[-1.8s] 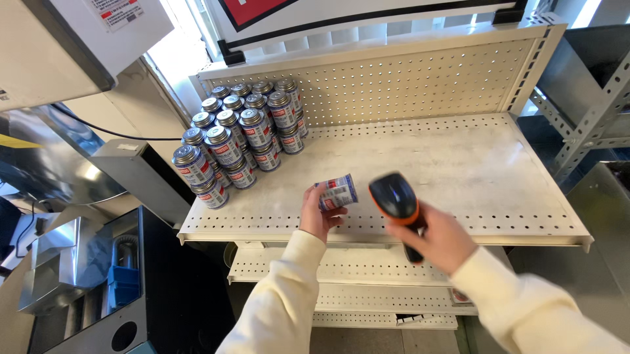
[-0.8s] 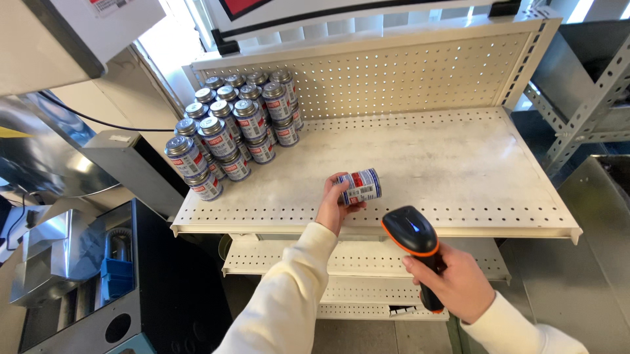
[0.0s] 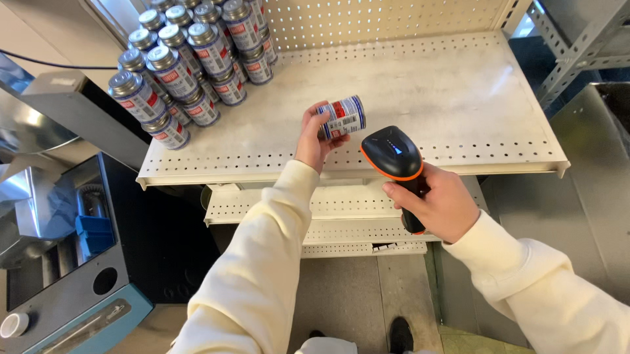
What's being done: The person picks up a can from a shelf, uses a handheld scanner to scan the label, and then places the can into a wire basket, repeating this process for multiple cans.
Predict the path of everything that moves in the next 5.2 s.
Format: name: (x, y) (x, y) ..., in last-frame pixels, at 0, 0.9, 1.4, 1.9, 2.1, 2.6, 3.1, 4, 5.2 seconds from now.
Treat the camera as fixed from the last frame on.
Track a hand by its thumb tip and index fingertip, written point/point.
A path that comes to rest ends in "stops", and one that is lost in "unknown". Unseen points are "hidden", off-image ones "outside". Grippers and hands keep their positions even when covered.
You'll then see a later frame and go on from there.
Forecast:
black and orange barcode scanner: (396, 162) (391, 168) (388, 167) (336, 181) (305, 207) (246, 277) (229, 314) (217, 326) (328, 145)
small metal can with red and blue label: (342, 117) (336, 118) (325, 120) (268, 172) (236, 233) outside outside outside hidden
left hand: (327, 117)/(325, 109) (321, 119)/(322, 109) (310, 121)/(310, 112) (253, 180)/(250, 168) (223, 245)/(219, 234) outside outside outside (250, 256)/(224, 248)
right hand: (385, 193)/(399, 193) (383, 191)/(391, 202) (381, 192)/(390, 201) (337, 206)/(345, 208) (312, 232)/(315, 230) (256, 294)/(264, 294) (238, 326)/(241, 322) (229, 335)/(230, 331) (331, 175)/(327, 167)

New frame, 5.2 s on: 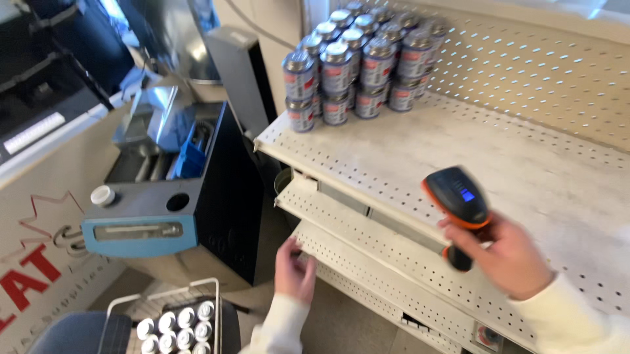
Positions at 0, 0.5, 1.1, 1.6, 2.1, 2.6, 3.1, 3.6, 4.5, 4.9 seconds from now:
black and orange barcode scanner: (458, 206) (534, 186) (531, 233) (593, 264) (562, 288) (548, 286) (529, 277) (548, 265) (551, 273) (553, 270)
small metal can with red and blue label: (300, 75) (300, 75) (285, 73) (399, 193) (458, 216) (475, 194) (500, 194) (506, 186) (513, 183) (511, 181)
left hand: (310, 261)/(291, 239) (310, 91)/(263, 63) (311, 89)/(281, 71) (395, 191)/(389, 174) (449, 204)/(445, 195) (475, 188)/(468, 186) (503, 187)/(481, 184) (512, 181)/(487, 176) (515, 178)/(496, 172) (514, 176)/(496, 171)
right hand: (446, 236)/(443, 225) (520, 207)/(521, 211) (517, 253)/(514, 247) (580, 284)/(564, 265) (542, 311)/(528, 321) (524, 309)/(513, 322) (505, 301)/(499, 316) (527, 287)/(519, 297) (525, 293)/(520, 309) (529, 290)/(517, 296)

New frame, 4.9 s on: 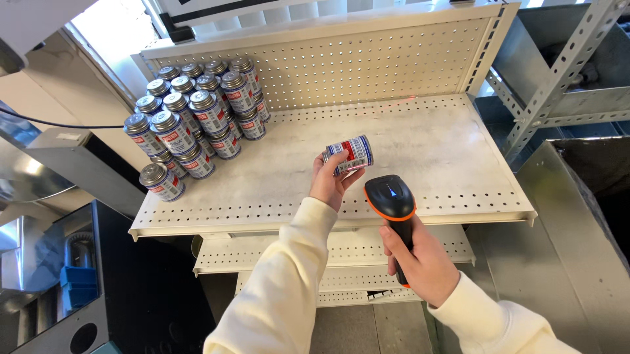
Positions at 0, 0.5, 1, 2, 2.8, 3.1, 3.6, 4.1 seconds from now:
black and orange barcode scanner: (393, 206) (390, 205) (363, 216) outside outside outside outside outside
small metal can with red and blue label: (348, 155) (349, 160) (302, 189) outside outside outside outside outside
left hand: (346, 152)/(338, 152) (345, 154)/(335, 157) (298, 186)/(294, 190) outside outside outside outside outside
right hand: (385, 230)/(386, 237) (381, 231)/(384, 239) (362, 242)/(367, 251) outside outside outside outside outside

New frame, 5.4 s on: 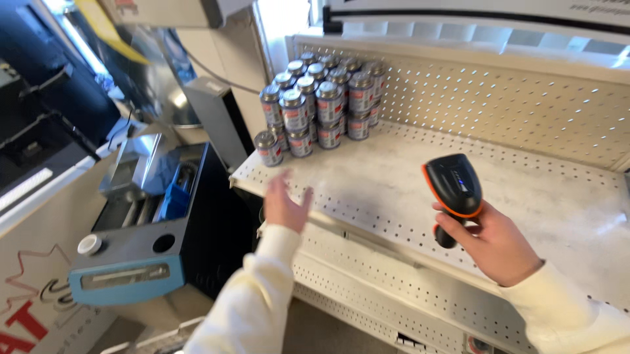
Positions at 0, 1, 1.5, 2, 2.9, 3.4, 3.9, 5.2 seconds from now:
black and orange barcode scanner: (454, 192) (497, 207) (479, 266) (464, 291) (442, 284) (442, 276) (443, 272) (255, 328)
small metal can with red and blue label: (269, 148) (299, 178) (397, 207) (424, 207) (424, 203) (423, 199) (414, 195) outside
left hand: (312, 191)/(295, 173) (308, 173)/(287, 167) (388, 202)/(395, 197) (419, 205)/(412, 199) (417, 206)/(412, 193) (416, 203)/(411, 188) (409, 198)/(405, 186) outside
right hand: (442, 217)/(436, 207) (473, 226)/(486, 215) (454, 290)/(453, 272) (440, 316)/(440, 308) (419, 311)/(431, 314) (419, 301)/(433, 308) (420, 298)/(433, 309) outside/(263, 342)

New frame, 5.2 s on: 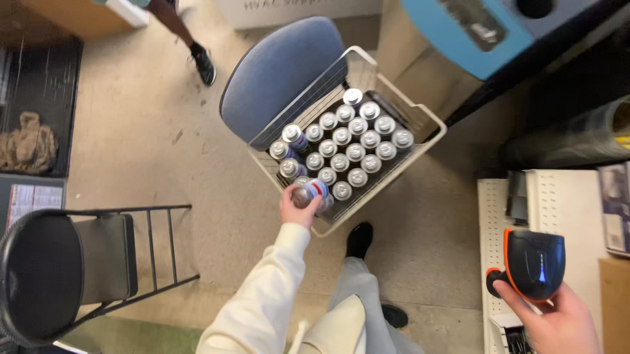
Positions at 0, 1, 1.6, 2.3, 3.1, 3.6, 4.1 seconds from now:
black and orange barcode scanner: (532, 265) (465, 240) (492, 265) outside outside outside hidden
small metal can with red and blue label: (310, 192) (311, 160) (314, 156) hidden hidden hidden hidden
left hand: (319, 198)/(297, 187) (319, 170)/(300, 154) (328, 176)/(311, 159) outside unknown
right hand: (498, 286)/(512, 279) (444, 260)/(460, 260) (472, 282)/(484, 268) outside unknown

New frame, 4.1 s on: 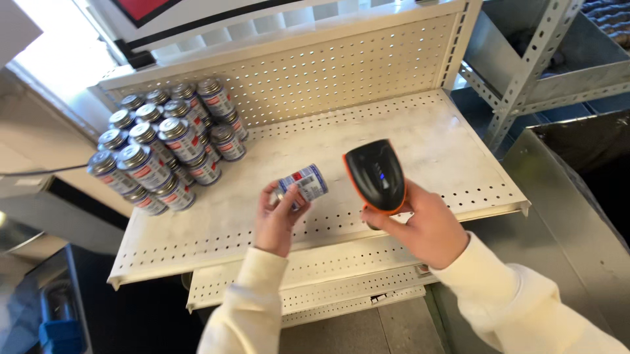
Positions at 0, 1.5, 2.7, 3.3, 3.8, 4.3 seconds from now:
black and orange barcode scanner: (376, 179) (372, 254) (366, 261) (373, 263) (361, 251) outside
small metal can with red and blue label: (301, 187) (314, 193) (317, 196) (315, 206) (297, 225) outside
left hand: (294, 190)/(284, 184) (309, 198)/(301, 185) (310, 202)/(303, 192) (306, 210)/(300, 201) (287, 234)/(278, 223) outside
right hand: (364, 225)/(369, 205) (368, 289)/(377, 278) (362, 293)/(375, 294) (370, 289)/(379, 299) (370, 275)/(375, 287) outside

